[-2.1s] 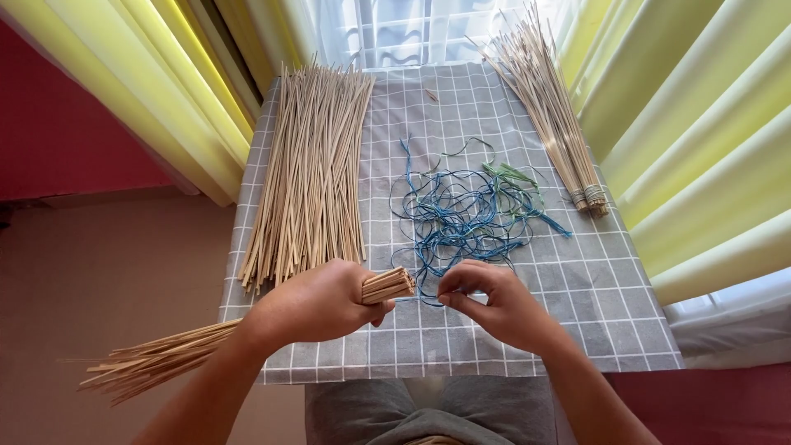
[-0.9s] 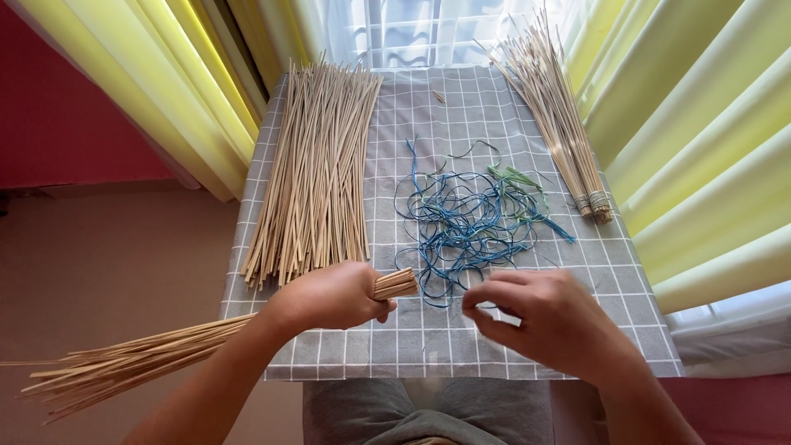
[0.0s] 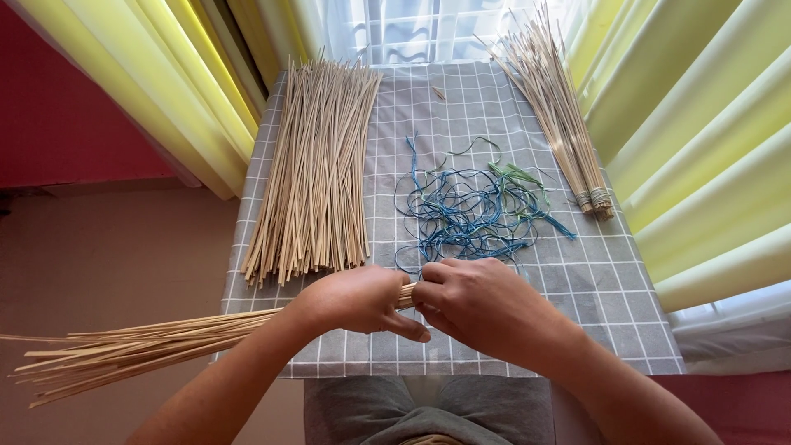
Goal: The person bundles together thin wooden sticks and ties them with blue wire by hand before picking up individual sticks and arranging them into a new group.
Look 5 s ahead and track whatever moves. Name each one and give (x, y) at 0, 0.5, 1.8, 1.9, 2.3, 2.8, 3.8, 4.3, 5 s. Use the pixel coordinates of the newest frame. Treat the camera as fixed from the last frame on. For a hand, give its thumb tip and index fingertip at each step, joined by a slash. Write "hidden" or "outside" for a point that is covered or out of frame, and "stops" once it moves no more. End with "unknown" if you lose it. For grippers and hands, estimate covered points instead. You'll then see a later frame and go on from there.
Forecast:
bundle of thin wooden sticks: (253, 324) (257, 331) (282, 338) (279, 339) (263, 342) (256, 340) (280, 322) (273, 317) (278, 327)
strand of blue wire: (409, 329) (404, 335) (430, 326) (428, 328) (418, 324) (424, 312) (445, 267) (442, 267) (385, 289)
left hand: (429, 341)/(404, 320) (440, 332)/(405, 330) (429, 354)/(406, 352) (424, 355)/(395, 353) (412, 357)/(381, 353) (407, 347)/(378, 347) (421, 297)/(419, 309) (400, 291)/(398, 309) (409, 311)/(397, 325)
right hand: (416, 305)/(426, 305) (431, 306)/(433, 309) (429, 285)/(420, 252) (441, 285)/(421, 253) (458, 279)/(442, 265) (467, 277)/(463, 270) (455, 281)/(451, 273) (472, 265)/(463, 255) (424, 327)/(404, 262)

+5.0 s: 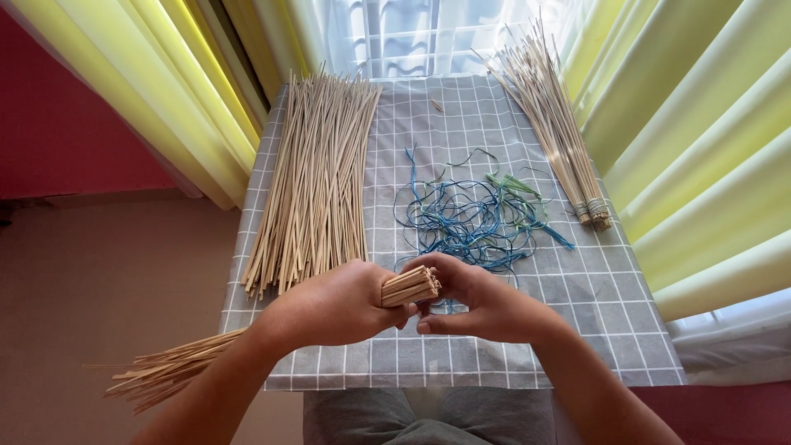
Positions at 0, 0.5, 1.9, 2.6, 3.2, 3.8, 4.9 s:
bundle of thin wooden sticks: (278, 331) (272, 328) (255, 320) (278, 329) (256, 330) (265, 328) (249, 330)
strand of blue wire: (383, 294) (411, 301) (420, 282) (402, 295) (429, 278) (407, 307) (419, 293)
left hand: (407, 315)/(395, 330) (402, 312)/(393, 329) (365, 295)/(360, 312) (434, 312)/(422, 307) (391, 296)/(377, 309) (395, 307)/(382, 318) (385, 299)/(385, 315)
right hand: (421, 332)/(402, 268) (425, 304)/(425, 299) (473, 279)/(467, 268) (437, 296)/(434, 294) (474, 269)/(471, 265) (416, 320)/(405, 282) (455, 290)/(450, 284)

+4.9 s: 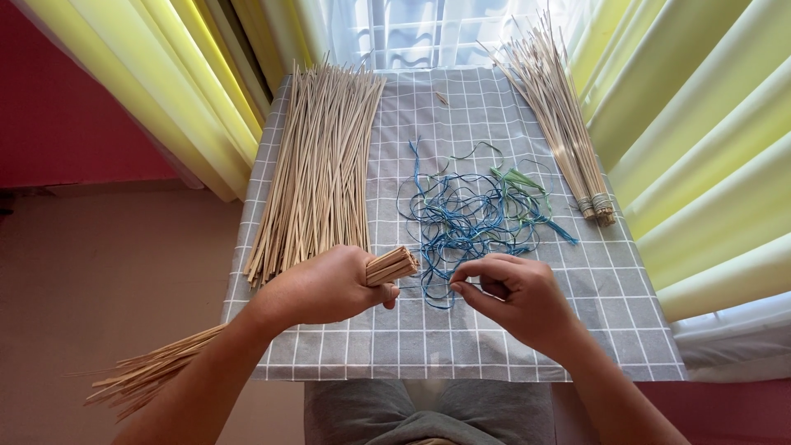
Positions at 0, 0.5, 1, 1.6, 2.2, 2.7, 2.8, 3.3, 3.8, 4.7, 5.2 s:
bundle of thin wooden sticks: (253, 321) (242, 319) (254, 315) (259, 322) (271, 324) (273, 327) (262, 328) (251, 321) (266, 333) (275, 337) (245, 318)
strand of blue wire: (423, 287) (427, 317) (412, 315) (410, 338) (431, 319) (432, 321) (427, 309) (422, 302) (435, 324) (449, 323) (424, 289)
left hand: (389, 292)/(389, 309) (398, 307)/(389, 307) (433, 349)/(388, 318) (445, 335)/(418, 332) (436, 345)/(399, 346) (438, 350)/(402, 348) (436, 329)/(403, 341) (424, 324)/(393, 332) (432, 352)/(398, 350) (442, 349)/(406, 350) (421, 306)/(395, 312)
right hand: (459, 284)/(455, 278) (460, 317)/(462, 316) (434, 305)/(443, 306) (436, 313)/(439, 307) (431, 307)/(430, 305) (426, 305)/(427, 304) (434, 305)/(429, 302) (440, 304)/(430, 303) (438, 306)/(432, 308) (445, 300)/(437, 295) (441, 314)/(440, 310)

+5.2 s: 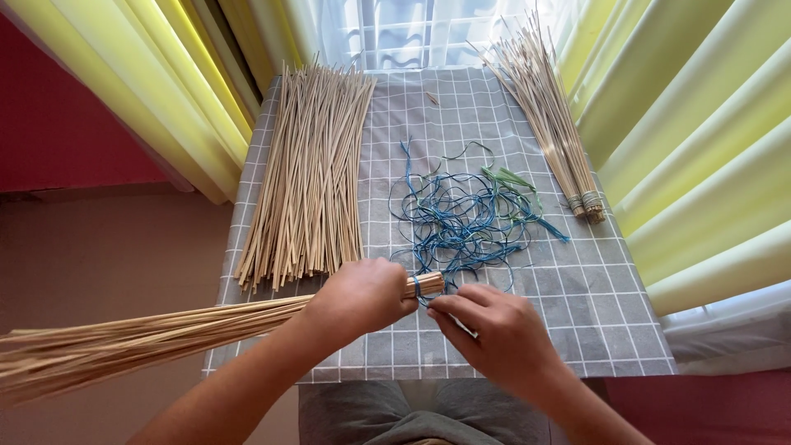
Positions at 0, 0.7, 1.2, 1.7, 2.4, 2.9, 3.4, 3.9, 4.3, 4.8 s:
bundle of thin wooden sticks: (237, 320) (236, 312) (263, 336) (235, 319) (256, 325) (261, 336) (236, 318) (264, 337) (238, 318) (259, 331)
strand of blue wire: (418, 288) (411, 275) (438, 329) (410, 282) (427, 298) (441, 319) (413, 269) (442, 328) (414, 282) (433, 311)
left hand: (415, 304)/(389, 311) (412, 292)/(381, 303) (433, 355)/(399, 353) (410, 303)/(379, 313) (433, 327)/(404, 333) (434, 337)/(401, 338) (415, 287)/(391, 301) (434, 346)/(401, 347) (413, 302)/(384, 311) (426, 327)/(397, 329)
right hand: (435, 312)/(434, 308) (424, 314)/(419, 306) (437, 298)/(430, 297) (434, 326)/(432, 319) (432, 320)/(420, 308) (442, 296)/(437, 289) (430, 331)/(428, 327) (446, 302)/(438, 297) (428, 335)/(428, 334) (444, 301)/(438, 301)

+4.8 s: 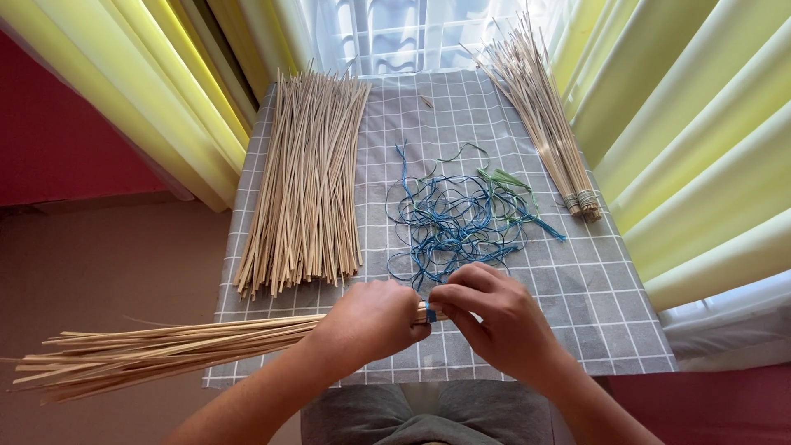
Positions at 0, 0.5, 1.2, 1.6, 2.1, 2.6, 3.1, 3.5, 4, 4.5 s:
bundle of thin wooden sticks: (257, 336) (260, 340) (258, 338) (254, 336) (312, 364) (338, 375) (349, 377) (358, 380) (365, 392) (334, 408)
strand of blue wire: (430, 311) (437, 322) (445, 333) (446, 336) (431, 317) (413, 285) (415, 285) (414, 290) (427, 315) (437, 379)
left hand: (424, 328)/(395, 331) (428, 335)/(402, 336) (411, 320)/(412, 333) (411, 321)/(415, 334) (438, 346)/(422, 365) (426, 316)/(379, 313) (433, 314)/(385, 318) (426, 320)/(391, 326) (440, 347)/(400, 347) (445, 421)/(399, 403)
right hand: (440, 301)/(434, 301) (439, 302)/(440, 307) (442, 310)/(446, 319) (443, 315)/(449, 323) (452, 306)/(442, 307) (439, 300)/(439, 294) (444, 300)/(443, 288) (459, 275)/(447, 277) (459, 250)/(456, 259) (416, 299)/(420, 312)

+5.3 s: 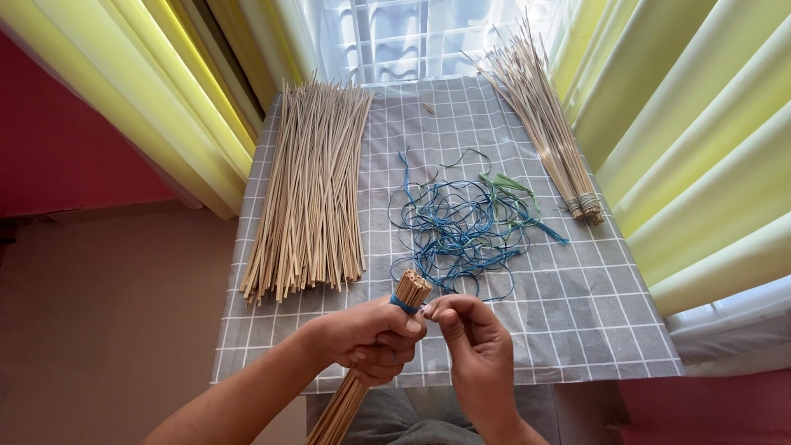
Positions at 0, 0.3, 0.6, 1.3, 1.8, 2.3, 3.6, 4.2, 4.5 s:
strand of blue wire: (404, 304) (409, 300) (412, 295) (406, 289) (408, 291) (411, 291) (413, 290) (415, 297) (417, 308)
left hand: (418, 330)/(381, 340) (428, 323)/(387, 330) (435, 315)/(398, 331) (427, 308)/(393, 322) (426, 318)/(386, 322) (426, 315)/(402, 335) (432, 316)/(394, 323) (428, 327)/(394, 333) (433, 339)/(398, 340)
right hand: (445, 311)/(435, 314) (447, 307)/(438, 305) (449, 302)/(443, 295) (436, 307)/(435, 284) (428, 312)/(432, 288) (426, 314)/(438, 281) (443, 306)/(440, 296) (453, 278)/(445, 274) (436, 286)/(426, 272)

